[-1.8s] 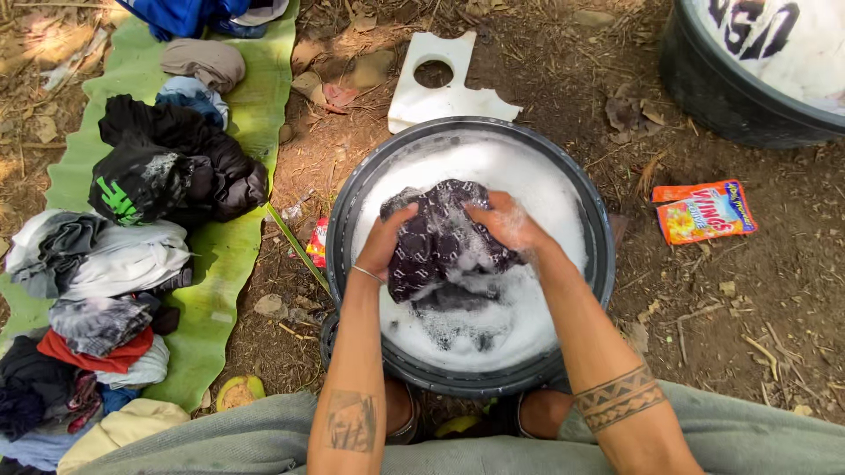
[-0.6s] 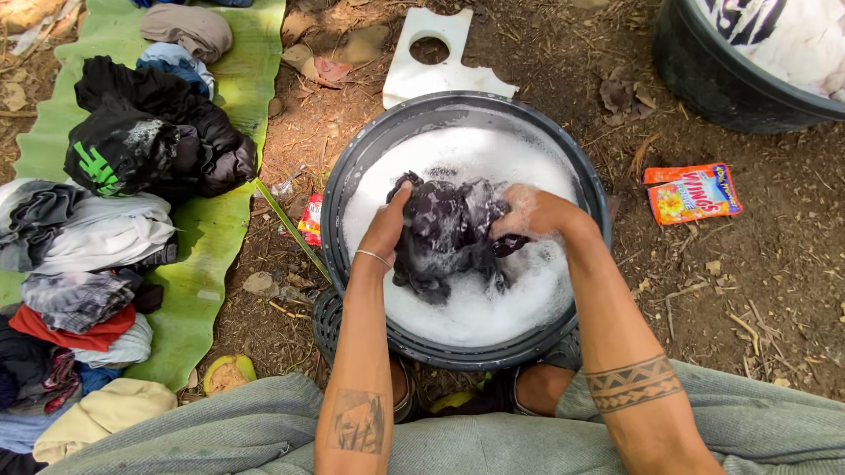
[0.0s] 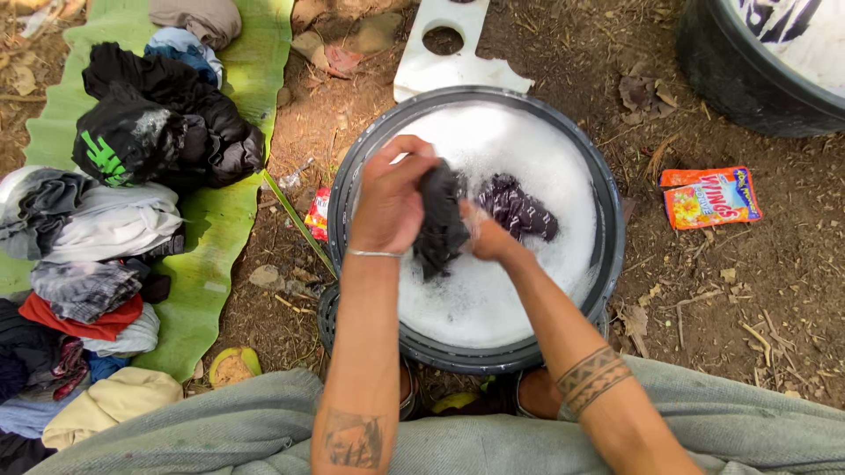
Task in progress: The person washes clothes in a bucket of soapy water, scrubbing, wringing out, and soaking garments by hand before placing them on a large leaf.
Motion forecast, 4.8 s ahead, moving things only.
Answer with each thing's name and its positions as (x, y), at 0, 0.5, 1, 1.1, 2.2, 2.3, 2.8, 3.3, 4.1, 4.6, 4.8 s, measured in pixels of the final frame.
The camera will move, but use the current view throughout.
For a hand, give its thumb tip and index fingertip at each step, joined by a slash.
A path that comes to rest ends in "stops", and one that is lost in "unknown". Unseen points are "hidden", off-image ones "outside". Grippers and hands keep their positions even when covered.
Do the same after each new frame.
dark garment with white letter pattern: (515, 211) (491, 209) (476, 209) (482, 217) (487, 227) (484, 223) (487, 257) (492, 228) (512, 242) (487, 228) (486, 274)
plain dark gray garment: (440, 222) (430, 233) (395, 253) stops
left hand: (428, 152)/(428, 150) (418, 203)/(412, 204) (449, 249)/(443, 244) (459, 234)/(449, 223) (448, 188)/(462, 193) (454, 189)/(467, 192) (467, 201)/(475, 204) (451, 202)/(473, 215) (514, 217)/(496, 216) (428, 211)/(430, 207) (447, 207)/(480, 222)
right hand: (446, 242)/(445, 216) (522, 219)/(547, 203) (498, 239)/(513, 224) (496, 235)/(515, 220) (423, 285)/(427, 259) (422, 274)/(429, 260) (512, 212)/(503, 217) (507, 220)/(498, 201) (522, 214)/(520, 201) (559, 177)/(553, 171) (458, 200)/(454, 182)

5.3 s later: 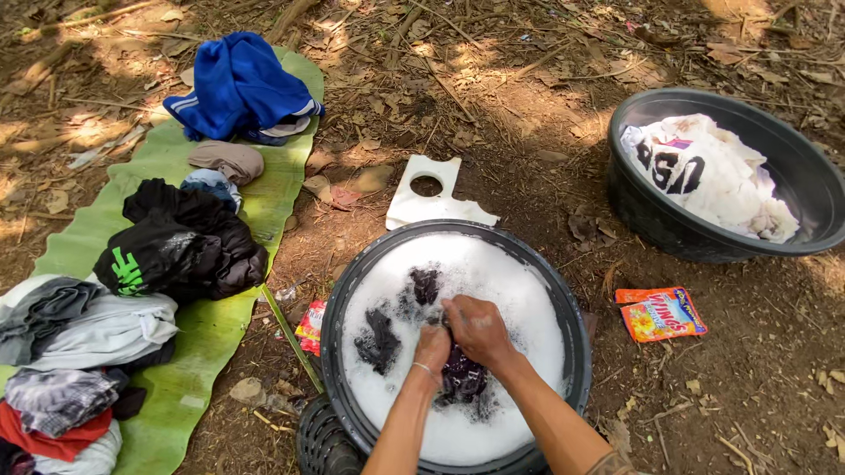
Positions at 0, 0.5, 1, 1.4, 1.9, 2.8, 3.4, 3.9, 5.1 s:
dark garment with white letter pattern: (461, 369) (443, 341) (468, 363) (459, 346) (448, 337) (456, 369) (449, 352) (445, 382) (482, 353)
left hand: (446, 322)/(459, 323) (396, 303)/(380, 306) (437, 345)/(450, 347) (426, 304)/(417, 316) (391, 301)/(392, 306) (451, 375)/(452, 335) (435, 350)/(442, 331) (426, 316)/(451, 324) (432, 347)/(450, 346)
right hand: (443, 307)/(448, 309) (486, 337)/(487, 320) (407, 397)/(413, 383) (456, 306)/(469, 303) (490, 343)/(482, 291) (366, 439)/(370, 418) (384, 396)/(408, 392) (425, 338)/(435, 331) (402, 393)/(427, 397)

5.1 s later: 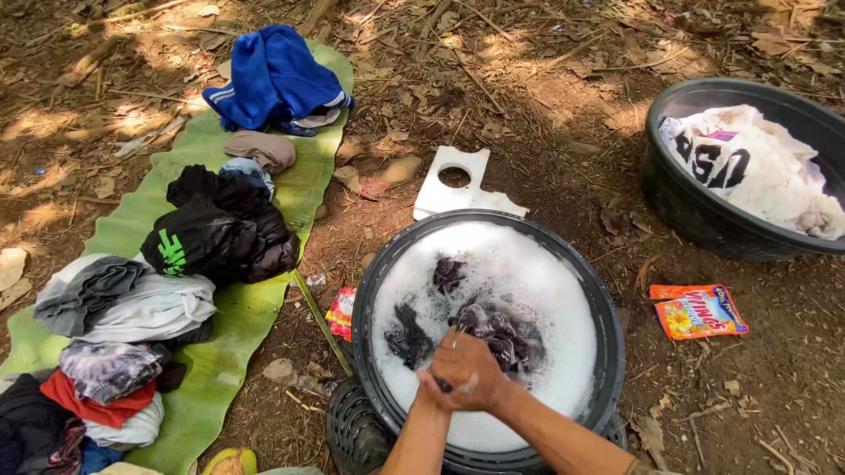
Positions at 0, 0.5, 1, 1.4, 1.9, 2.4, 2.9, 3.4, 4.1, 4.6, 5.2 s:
dark garment with white letter pattern: (499, 343) (450, 348) (448, 343) (442, 349) (442, 347) (453, 341) (460, 327) (473, 340) (487, 357) (483, 335) (485, 352)
left hand: (449, 338)/(466, 338) (404, 311)/(425, 323) (414, 307)/(434, 318) (408, 313)/(429, 321) (411, 313)/(427, 322) (421, 311)/(439, 321) (383, 301)/(401, 311) (451, 330)/(452, 302) (483, 346)/(479, 330) (443, 306)/(440, 322) (475, 328)/(476, 330)
right hand: (419, 377)/(444, 383) (589, 276)/(578, 279) (811, 339)/(766, 332) outside/(826, 302) (824, 315)/(812, 312) (492, 290)/(513, 271) (541, 336)/(541, 318) (412, 404)/(430, 390) (490, 354)/(498, 355) (502, 296)/(496, 303) (508, 343)/(515, 346)

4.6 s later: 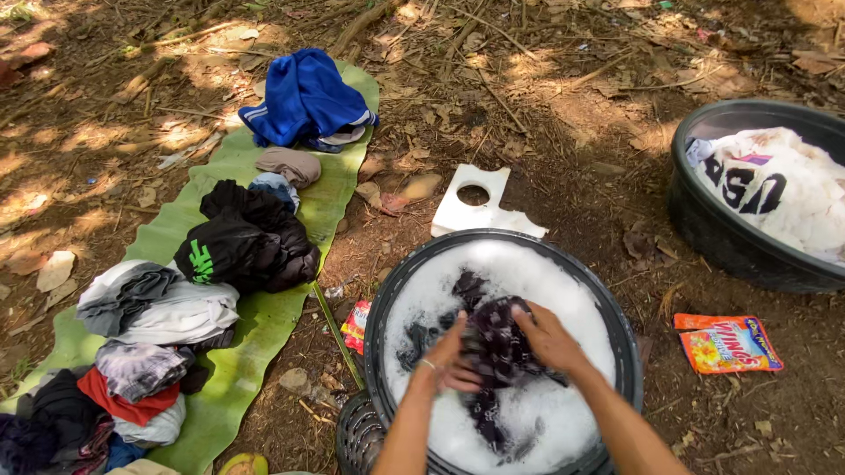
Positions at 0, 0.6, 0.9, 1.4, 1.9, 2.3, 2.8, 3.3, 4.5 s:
dark garment with white letter pattern: (499, 350) (500, 367) (462, 354) (472, 336) (444, 309) (464, 334) (458, 335) (462, 348) (467, 360)
left hand: (460, 318)/(457, 334) (491, 342)/(492, 344) (450, 328)/(425, 330) (462, 338)/(492, 344) (400, 291)/(391, 300) (436, 323)/(456, 336) (467, 337)/(482, 339) (405, 308)/(407, 314) (424, 326)/(419, 339)
right hand: (519, 311)/(513, 317) (525, 359)/(532, 363) (536, 400)/(522, 370) (438, 427)/(453, 417) (476, 301)/(497, 284) (475, 312)/(470, 287) (472, 325)/(485, 346) (536, 372)/(520, 350) (515, 381)/(529, 375)

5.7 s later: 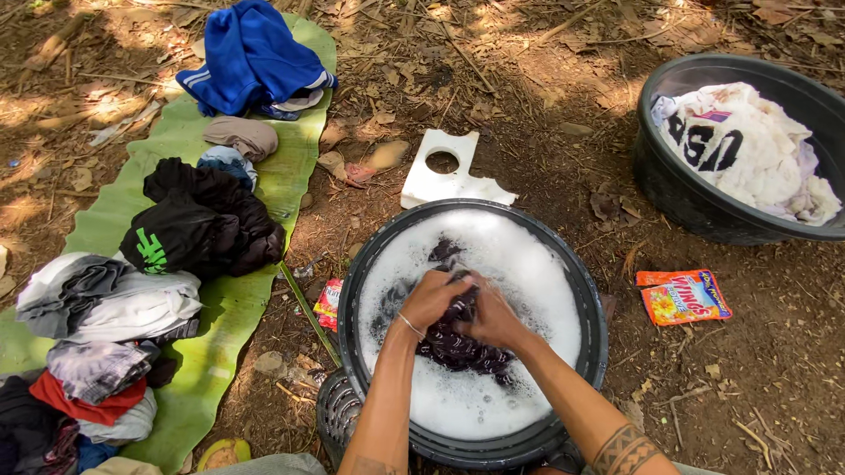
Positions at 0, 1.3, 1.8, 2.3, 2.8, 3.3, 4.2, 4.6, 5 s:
dark garment with white letter pattern: (459, 332) (487, 333) (494, 347) (479, 324) (475, 317) (474, 322) (477, 311) (455, 297) (477, 308)
left hand: (469, 281)/(474, 290) (452, 289)/(469, 300) (470, 292)/(480, 292) (477, 313)/(466, 282) (461, 284)/(469, 279) (434, 280)/(465, 284) (462, 269)/(472, 266) (408, 248)/(416, 243) (430, 292)/(412, 279)
right hand: (453, 332)/(466, 269) (429, 321)/(452, 322) (453, 305)/(470, 313) (485, 275)/(505, 283) (497, 321)/(496, 306) (456, 303)/(459, 286) (472, 310)/(477, 282) (501, 316)/(501, 302) (502, 284)/(510, 287)

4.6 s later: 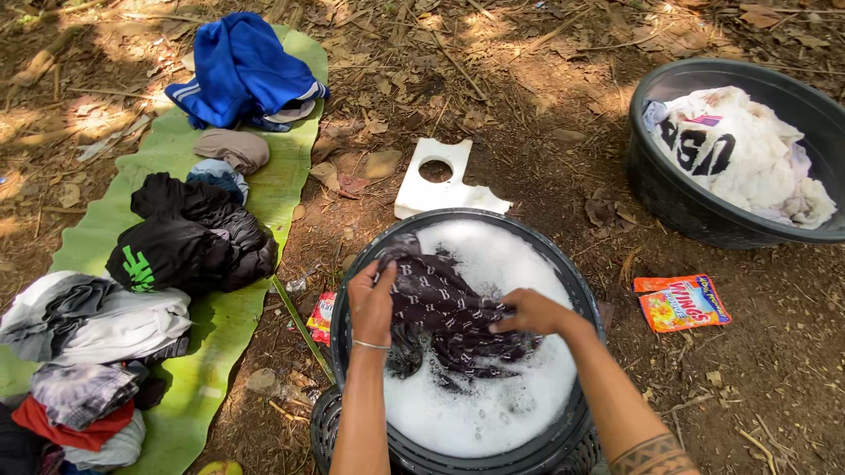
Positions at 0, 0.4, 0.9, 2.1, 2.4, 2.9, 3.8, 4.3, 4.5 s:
dark garment with white letter pattern: (446, 314) (468, 324) (463, 317) (438, 310) (470, 296) (459, 336) (456, 335) (451, 313) (455, 315)
left hand: (397, 266)/(405, 260) (421, 308)/(403, 295) (443, 288)/(441, 282) (360, 263)/(369, 254) (395, 279)/(383, 271) (444, 318)/(456, 309) (471, 322)/(468, 300) (411, 293)/(418, 278) (417, 298)/(423, 293)
right hand: (493, 332)/(493, 317) (492, 301)/(500, 303) (479, 314)/(480, 306) (517, 334)/(515, 308) (518, 279)/(515, 265) (380, 397)/(394, 393) (457, 303)/(483, 304) (489, 305)/(483, 296) (498, 271)/(493, 269)

